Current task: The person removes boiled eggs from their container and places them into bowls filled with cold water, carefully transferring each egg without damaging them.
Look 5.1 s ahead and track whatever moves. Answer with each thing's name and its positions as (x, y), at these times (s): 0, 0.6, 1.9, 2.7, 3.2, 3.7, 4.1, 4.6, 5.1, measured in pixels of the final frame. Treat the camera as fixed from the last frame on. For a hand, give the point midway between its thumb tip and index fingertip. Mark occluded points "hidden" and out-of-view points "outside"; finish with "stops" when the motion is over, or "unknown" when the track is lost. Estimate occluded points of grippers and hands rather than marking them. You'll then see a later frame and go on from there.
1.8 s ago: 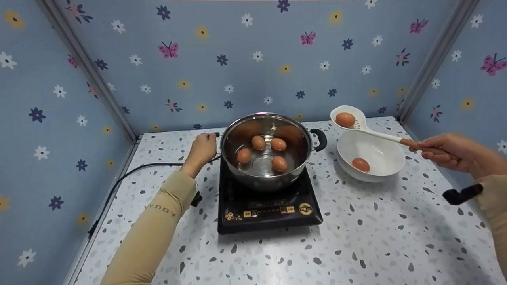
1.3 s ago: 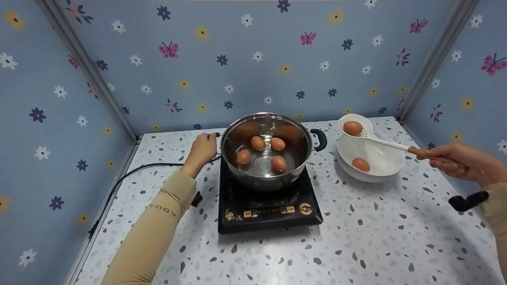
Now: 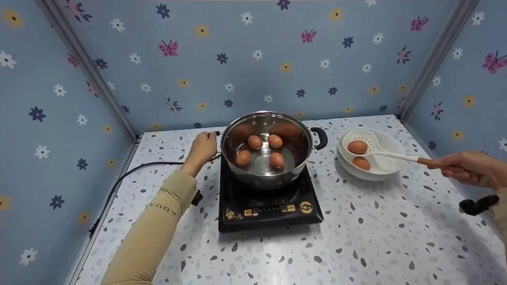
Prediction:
white slotted spoon with wooden handle: (398, 156) (397, 155) (402, 147) (399, 131) (390, 121) (376, 115) (364, 112) (351, 113) (338, 117)
brown egg: (357, 147) (356, 151) (361, 165) stops
right hand: (425, 159) (425, 159) (426, 151) (425, 138) (417, 128) (402, 121) (392, 116) (378, 115) (363, 119)

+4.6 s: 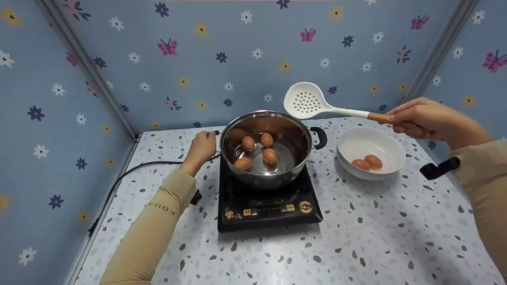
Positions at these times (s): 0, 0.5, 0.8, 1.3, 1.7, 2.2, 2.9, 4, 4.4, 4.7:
white slotted spoon with wooden handle: (351, 112) (337, 117) (332, 120) (326, 124) (320, 127) (316, 130) (308, 139) (302, 154) stops
brown egg: (269, 156) (269, 156) (269, 156) (269, 156) (269, 156) (269, 156) (262, 164) (255, 172) (251, 169) (251, 167)
right hand: (378, 115) (362, 118) (357, 120) (350, 123) (342, 126) (336, 128) (328, 133) (326, 140) stops

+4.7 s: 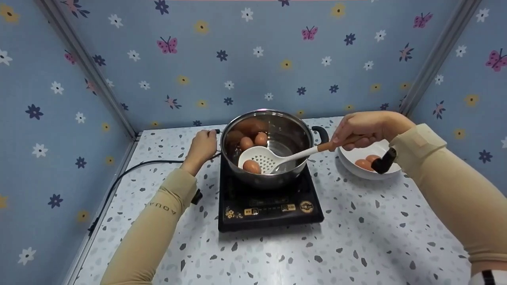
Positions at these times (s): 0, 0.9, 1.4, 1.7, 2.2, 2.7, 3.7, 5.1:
white slotted spoon with wooden handle: (302, 154) (302, 146) (308, 141) (310, 139) (313, 137) (316, 132) (333, 126) (361, 122)
brown egg: (252, 167) (256, 148) (266, 137) (268, 135) (271, 132) (274, 126) (290, 116) (322, 108)
right hand: (326, 143) (326, 142) (332, 139) (334, 138) (338, 136) (341, 132) (358, 127) (387, 127)

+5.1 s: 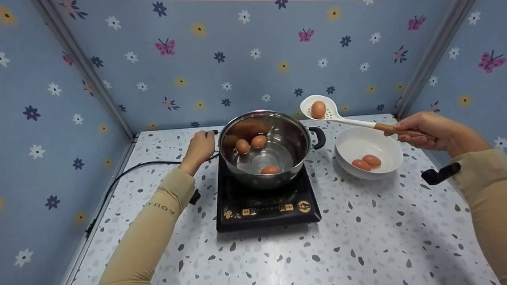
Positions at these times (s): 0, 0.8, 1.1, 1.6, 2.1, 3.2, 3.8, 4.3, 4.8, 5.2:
white slotted spoon with wooden handle: (357, 123) (379, 135) (387, 141) (393, 148) (394, 155) (398, 152) (400, 143) (393, 133) (379, 123) (369, 118)
brown egg: (318, 109) (344, 119) (355, 125) (360, 134) (351, 144) (347, 157) (355, 159) stops
right hand: (382, 127) (404, 140) (411, 147) (418, 154) (421, 161) (424, 157) (426, 149) (416, 139) (402, 130) (392, 124)

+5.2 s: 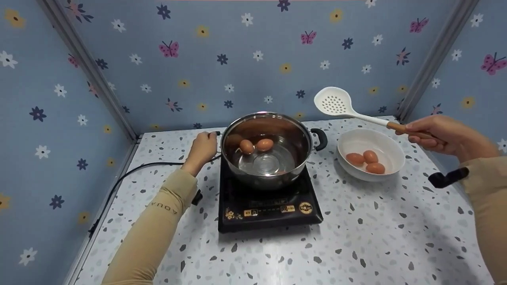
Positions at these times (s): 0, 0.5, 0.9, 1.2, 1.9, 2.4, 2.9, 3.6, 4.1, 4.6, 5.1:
white slotted spoon with wooden handle: (371, 120) (358, 117) (347, 115) (339, 115) (323, 122) (316, 124) (314, 125) (309, 133) (304, 140) (298, 149) (294, 156)
brown egg: (265, 145) (265, 145) (265, 145) (265, 145) (265, 145) (265, 145) (265, 145) (262, 151) (256, 159) (251, 168) (246, 171)
right hand: (394, 126) (380, 121) (371, 119) (362, 119) (345, 124) (337, 126) (331, 128) (327, 134) (324, 137) (319, 142) (318, 148)

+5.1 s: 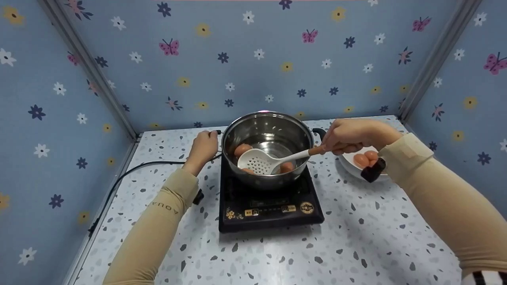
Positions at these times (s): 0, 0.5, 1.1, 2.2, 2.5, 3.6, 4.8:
white slotted spoon with wooden handle: (295, 156) (295, 158) (297, 152) (313, 137) (319, 134) (349, 125) (376, 133)
brown egg: (247, 171) (247, 169) (251, 156) (273, 132) (279, 128) (309, 113) (339, 119)
right hand: (320, 148) (320, 149) (322, 146) (338, 136) (344, 133) (374, 127) (402, 139)

